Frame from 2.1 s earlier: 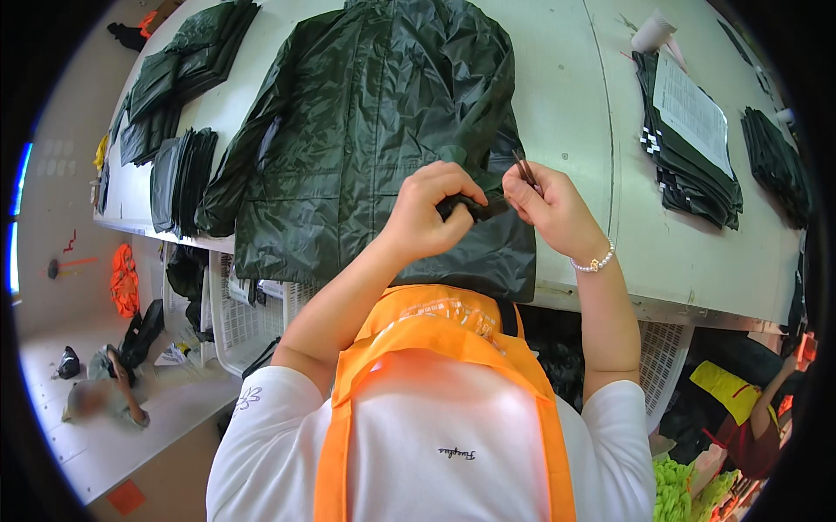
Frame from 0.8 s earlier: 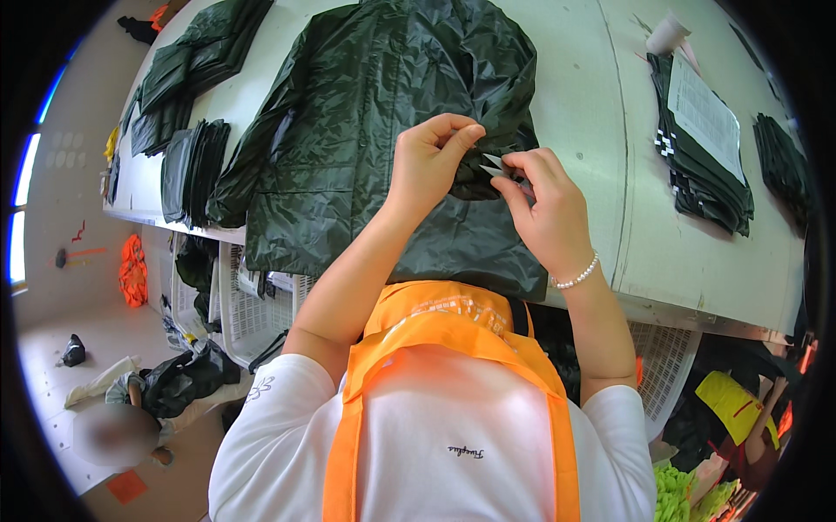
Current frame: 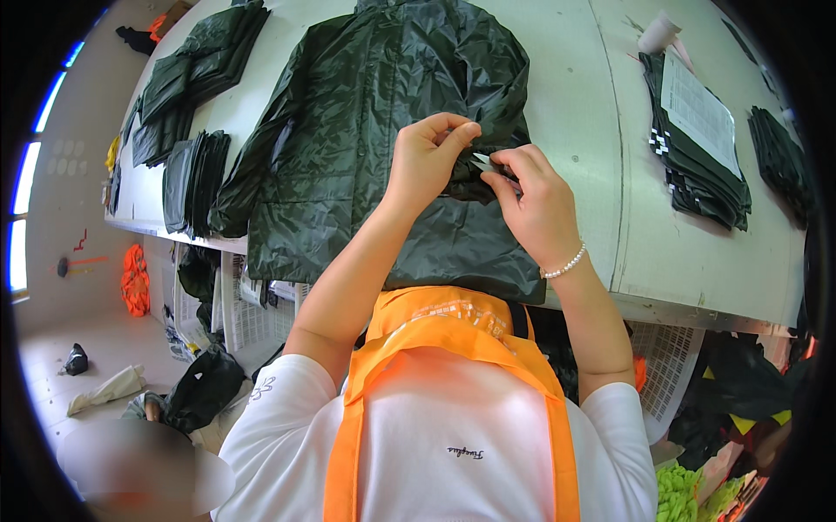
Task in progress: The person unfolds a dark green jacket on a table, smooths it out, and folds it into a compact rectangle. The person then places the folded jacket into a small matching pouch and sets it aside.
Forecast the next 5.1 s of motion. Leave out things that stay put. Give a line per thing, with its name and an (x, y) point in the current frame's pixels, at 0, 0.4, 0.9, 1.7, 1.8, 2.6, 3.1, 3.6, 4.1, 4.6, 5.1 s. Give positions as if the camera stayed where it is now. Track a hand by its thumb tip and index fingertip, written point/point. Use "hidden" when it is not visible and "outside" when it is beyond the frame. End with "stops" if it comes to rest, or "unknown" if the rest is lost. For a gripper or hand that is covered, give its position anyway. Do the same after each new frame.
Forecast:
dark green jacket: (381, 141) (381, 137) (387, 121) (381, 122) (382, 121) (390, 129) (392, 135) (393, 133) (396, 137) (386, 140) (395, 109)
small thread snips: (494, 168) (493, 165) (526, 172) (522, 175) (542, 176) (525, 216) (510, 234) (513, 232) (524, 236) (515, 236) (525, 233)
left hand: (472, 128)/(471, 130) (475, 129)/(474, 133) (480, 136)/(479, 141) (490, 136)/(484, 143) (493, 138)/(488, 145) (491, 197)/(485, 193) (486, 210)/(480, 208) (492, 214)/(486, 212) (395, 233)/(393, 234) (442, 246)/(441, 217) (487, 230)/(489, 219)
right hand: (489, 176)/(499, 165) (490, 172)/(500, 165) (497, 182)/(520, 156) (506, 186)/(522, 169) (512, 178)/(527, 161) (501, 228)/(509, 217) (508, 236)/(512, 229) (502, 236)/(508, 232) (508, 233)/(512, 223) stops

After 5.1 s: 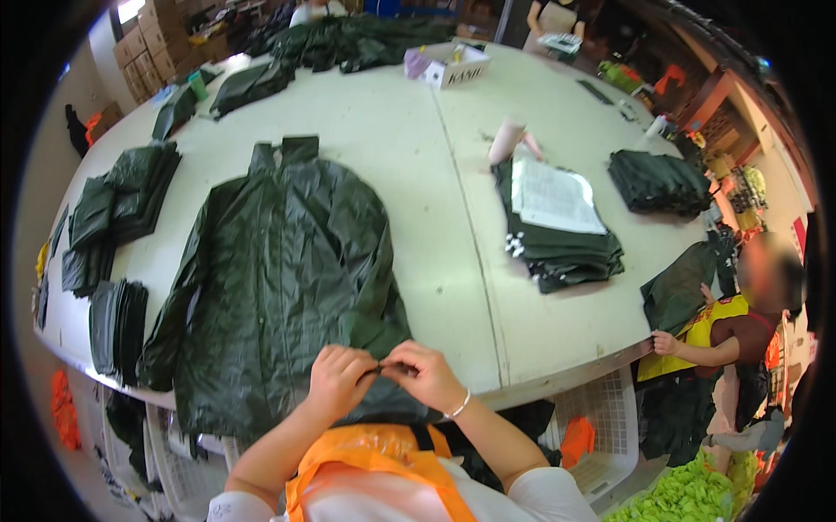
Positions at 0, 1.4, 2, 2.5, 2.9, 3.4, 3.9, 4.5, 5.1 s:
dark green jacket: (285, 287) (286, 285) (278, 308) (285, 318) (286, 320) (290, 316) (291, 311) stops
small thread snips: (402, 371) (406, 361) (412, 366) (401, 371) (424, 357) (416, 333) (417, 326) stops
left hand: (372, 374)/(371, 367) (367, 374)/(363, 367) (364, 369)/(356, 361) (365, 372)/(359, 366) (363, 372)/(359, 366) (372, 360)/(375, 332) (383, 329)/(382, 332) (375, 317)/(376, 314) (365, 315)/(367, 315)
right hand: (386, 373)/(387, 363) (395, 366)/(398, 352) (395, 372)/(399, 361) (391, 376)/(395, 365) (404, 354)/(406, 343) (400, 344)/(399, 339) (397, 325)/(403, 324) (401, 330)/(406, 322) (394, 342)/(399, 327)

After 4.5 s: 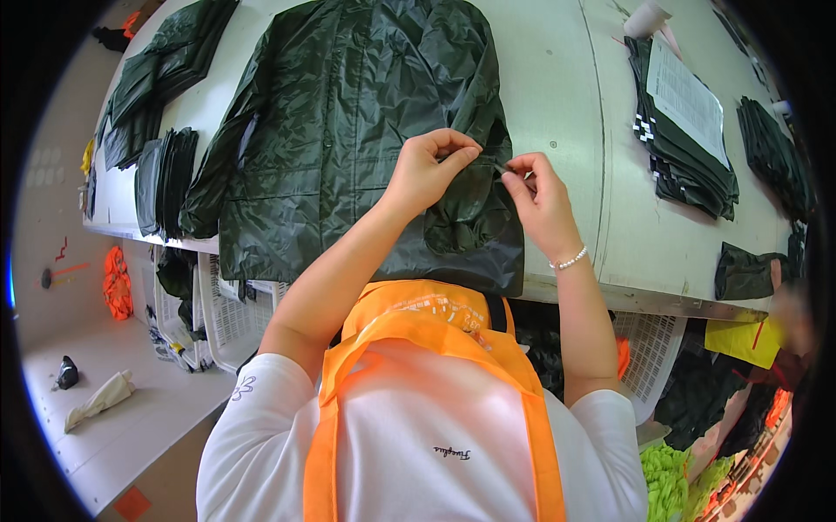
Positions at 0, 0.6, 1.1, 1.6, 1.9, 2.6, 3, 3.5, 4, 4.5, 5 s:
dark green jacket: (359, 133) (357, 130) (354, 133) (360, 127) (359, 127) (364, 137) (367, 144) (367, 144) (367, 146) (370, 148) (349, 144)
small thread snips: (513, 174) (517, 175) (532, 155) (567, 161) (587, 166) (584, 233) (560, 236) (522, 240) (528, 242) (527, 240) (604, 188)
left hand: (473, 153)/(474, 150) (461, 147)/(463, 148) (377, 234)/(371, 198) (444, 122)/(431, 114) (491, 227)/(480, 215) (447, 201)/(441, 184) (488, 221)/(480, 216) (485, 234)/(486, 228) (482, 236)/(484, 230) (483, 235)/(483, 231) (412, 254)/(399, 205)
right hand: (503, 175)/(511, 168) (489, 189)/(499, 172) (507, 157)/(506, 151) (466, 186)/(488, 187) (562, 165)/(570, 166) (561, 232)/(573, 224) (536, 241)/(550, 225) (514, 246)/(519, 237) (518, 247)/(523, 236) (516, 243)/(519, 234) (593, 194)/(601, 184)

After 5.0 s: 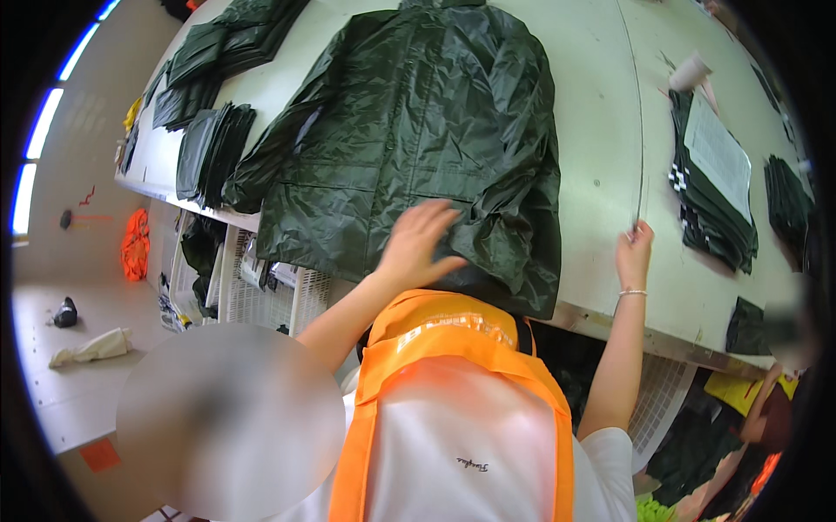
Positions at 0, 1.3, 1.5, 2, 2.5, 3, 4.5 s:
dark green jacket: (415, 150) (290, 295) (305, 343) (255, 365) (384, 163) (361, 109) (363, 124)
small thread snips: (635, 231) (667, 250) stops
left hand: (456, 263)/(452, 215) (147, 393)/(168, 362) (127, 382)/(157, 370) (182, 349)/(176, 318) (265, 245)/(238, 219) (259, 110)/(241, 96) (303, 135)/(282, 119)
right hand: (625, 235)/(633, 226) (583, 232)/(604, 208) (661, 434)/(693, 424) unknown

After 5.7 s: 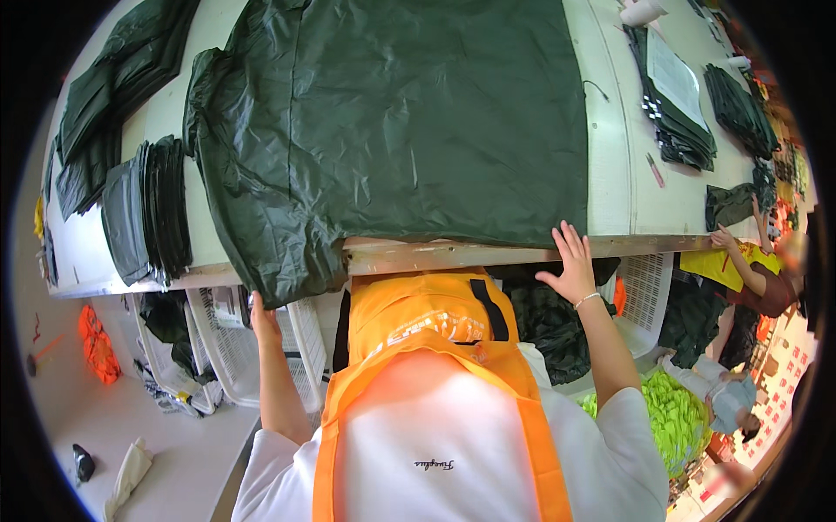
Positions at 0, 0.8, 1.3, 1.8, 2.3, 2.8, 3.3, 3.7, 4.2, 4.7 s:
dark green jacket: (411, 117) (394, 94) (390, 108) (382, 114) (401, 103) (429, 108) (406, 113) (400, 109) (372, 104) (393, 174)
left hand: (249, 293)/(261, 287) (207, 180)/(205, 173) (242, 212)/(232, 217) (247, 205)/(238, 212) (232, 215)/(226, 201) (406, 128)/(396, 89) (363, 151)/(355, 111) (278, 40)/(235, 44) (222, 82)/(214, 86) (276, 249)/(266, 228)
right hand: (552, 262)/(562, 230) (615, 136)/(612, 141) (606, 154)/(614, 155) (352, 218)/(358, 201) (591, 115)/(607, 113) (617, 146)/(617, 149) (602, 123)/(608, 119) (510, 18)/outside (575, 54)/(550, 20) (538, 198)/(543, 177)

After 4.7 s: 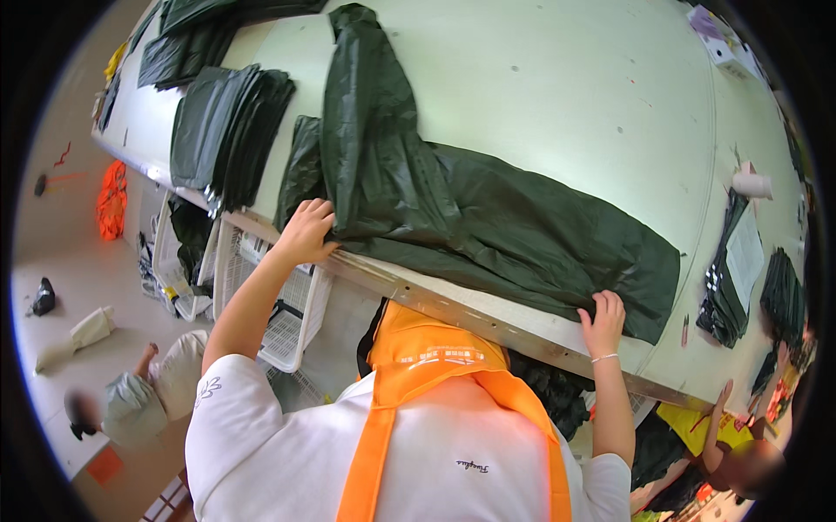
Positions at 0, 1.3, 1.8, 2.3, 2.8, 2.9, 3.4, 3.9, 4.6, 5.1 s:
dark green jacket: (477, 228) (460, 219) (461, 242) (490, 222) (496, 229) (507, 231) (487, 215) (487, 215) (518, 232) (444, 188)
left hand: (343, 244)/(342, 220) (343, 198)/(340, 172) (335, 143)/(340, 127) (420, 173)/(398, 126) (404, 190)/(383, 139) (406, 188)/(386, 137) (388, 158)/(353, 119) (460, 161)/(449, 112) (581, 287)/(600, 244) (511, 181)/(512, 192)
right hand: (583, 312)/(596, 298) (777, 312)/(777, 309) unknown

